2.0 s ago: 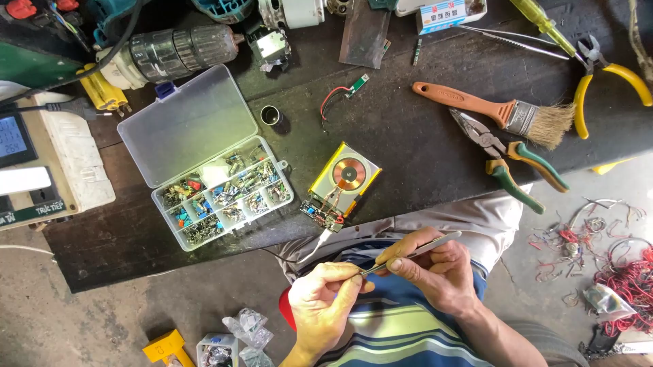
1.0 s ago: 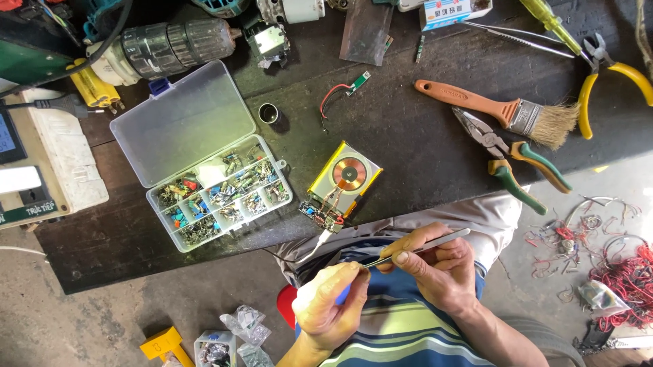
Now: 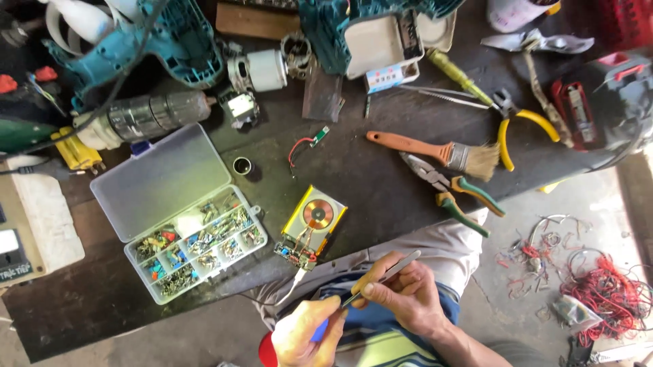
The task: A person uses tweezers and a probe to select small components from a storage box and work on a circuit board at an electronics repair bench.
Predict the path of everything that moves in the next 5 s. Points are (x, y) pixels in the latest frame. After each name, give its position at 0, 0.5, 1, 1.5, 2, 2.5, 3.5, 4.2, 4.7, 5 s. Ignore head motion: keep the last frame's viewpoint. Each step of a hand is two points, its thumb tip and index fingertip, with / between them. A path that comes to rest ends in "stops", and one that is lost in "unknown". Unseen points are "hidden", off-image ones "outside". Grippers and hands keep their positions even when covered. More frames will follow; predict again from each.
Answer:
metal tweezers: (382, 278) (392, 276) (325, 288) (298, 283) (288, 279) (293, 277) (288, 272) (283, 270) stops
left hand: (342, 311)/(338, 300) (341, 315)/(313, 292) (298, 305)/(288, 294) (287, 294)/(278, 286) (281, 286)/(275, 280) (278, 283)/(272, 279) (279, 282)/(272, 277) (279, 281)/(272, 276) stops
right hand: (363, 288)/(366, 284) (378, 293)/(379, 283) outside/(339, 313) (319, 326)/(311, 306) (312, 329)/(303, 298) (316, 308)/(307, 293) (310, 302)/(299, 288) (310, 297)/(299, 282) stops

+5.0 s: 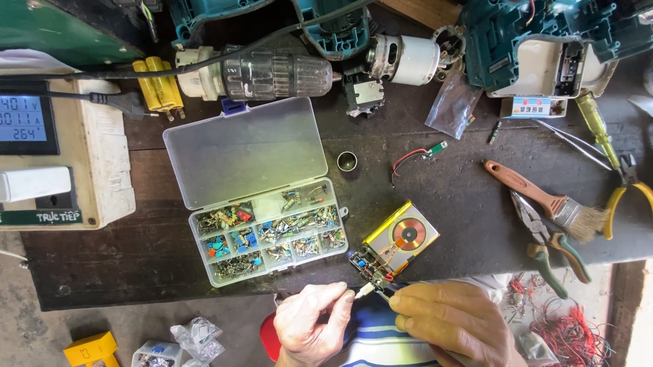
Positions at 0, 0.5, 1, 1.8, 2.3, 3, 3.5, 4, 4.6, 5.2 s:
left hand: (348, 294)/(344, 287) (349, 291)/(342, 283) (349, 289)/(343, 282) (357, 294)/(345, 282) (362, 295)/(352, 283) (364, 292)/(352, 280) (379, 296)/(372, 280) (382, 295)/(376, 281) (375, 299)/(370, 285) (354, 290)/(352, 283)
right hand: (428, 348)/(401, 318) (429, 341)/(402, 315) (418, 336)/(407, 317) (398, 333)/(397, 305) (407, 335)/(402, 311) (397, 332)/(414, 337) (403, 330)/(418, 329) (400, 332)/(419, 331) (401, 335)/(415, 328) (395, 334)/(414, 332)

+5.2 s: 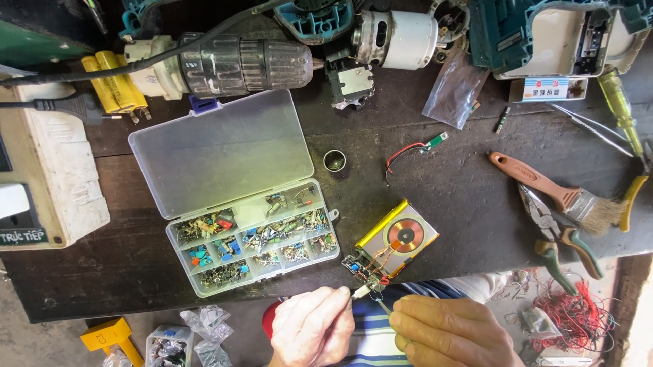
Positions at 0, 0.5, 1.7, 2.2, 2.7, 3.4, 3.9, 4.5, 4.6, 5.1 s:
metal tweezers: (388, 311) (387, 312) (386, 312) (389, 308) (390, 306) (391, 300) (392, 295) stops
left hand: (348, 298)/(345, 292) (351, 298)/(347, 290) (351, 297)/(348, 289) (351, 297)/(348, 288) (352, 297)/(348, 288) (352, 298)/(348, 288) (355, 300)/(350, 289) (361, 294)/(351, 283) (363, 292)/(350, 279) (375, 298)/(336, 262)
right hand: (390, 348)/(410, 347) (390, 349)/(405, 346) (391, 349)/(409, 346) (394, 347)/(413, 344) (396, 345)/(416, 342) (400, 340)/(415, 335) (422, 345)/(416, 325) (420, 347)/(415, 322) (420, 351)/(414, 324) (421, 358)/(414, 322)

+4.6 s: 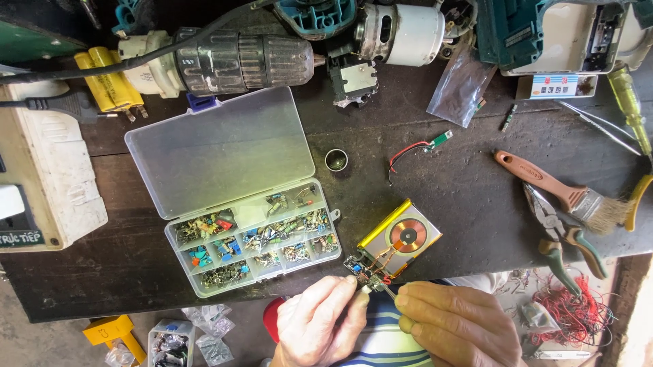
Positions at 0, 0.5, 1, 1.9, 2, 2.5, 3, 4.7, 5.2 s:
left hand: (365, 293)/(352, 280) (378, 298)/(337, 263) (376, 291)/(338, 258) stops
right hand: (424, 355)/(418, 327) (425, 362)/(418, 325) (423, 353)/(414, 322) (409, 331)/(419, 322) (410, 333)/(418, 322) (420, 340)/(418, 320) (425, 346)/(416, 318) unknown

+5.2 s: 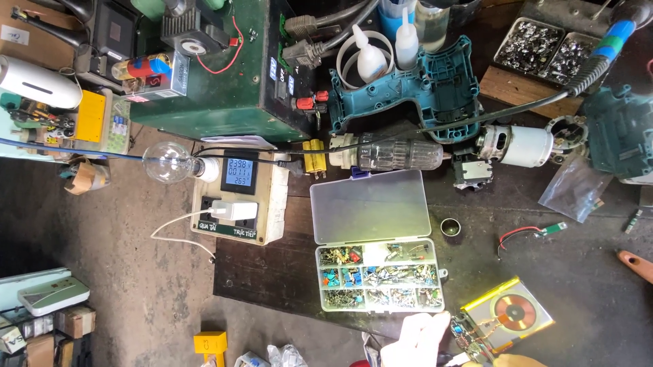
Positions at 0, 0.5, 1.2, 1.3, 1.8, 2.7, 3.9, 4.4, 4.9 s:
metal tweezers: hidden hidden (491, 347) (489, 346) (490, 345) (489, 344) hidden hidden outside

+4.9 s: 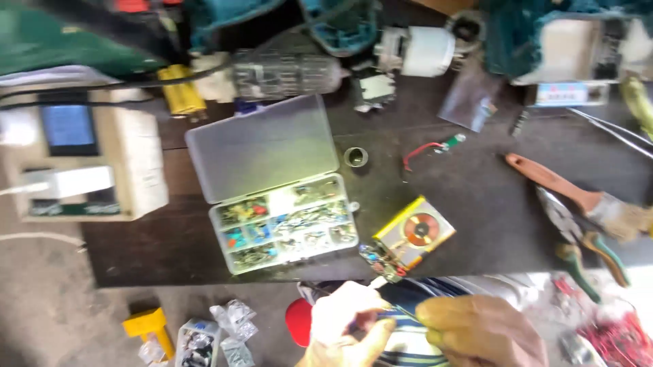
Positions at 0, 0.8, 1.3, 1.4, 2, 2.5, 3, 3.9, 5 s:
metal tweezers: (410, 316) (383, 300) (419, 284) (432, 272) (377, 242) (365, 230) (349, 233) (354, 235) (357, 230)
left hand: (388, 315)/(385, 307) (359, 299)/(357, 287) (294, 247)/(290, 238) (289, 236)/(285, 227) (281, 235)/(274, 223) (275, 240)/(251, 230) stops
right hand: (444, 346)/(440, 333) (404, 319)/(414, 302) (382, 279)/(382, 275) (394, 268)/(397, 259) (336, 234)/(337, 224) (334, 226)/(335, 213) (328, 229)/(325, 220) (330, 233)/(330, 224) (327, 226)/(331, 216)

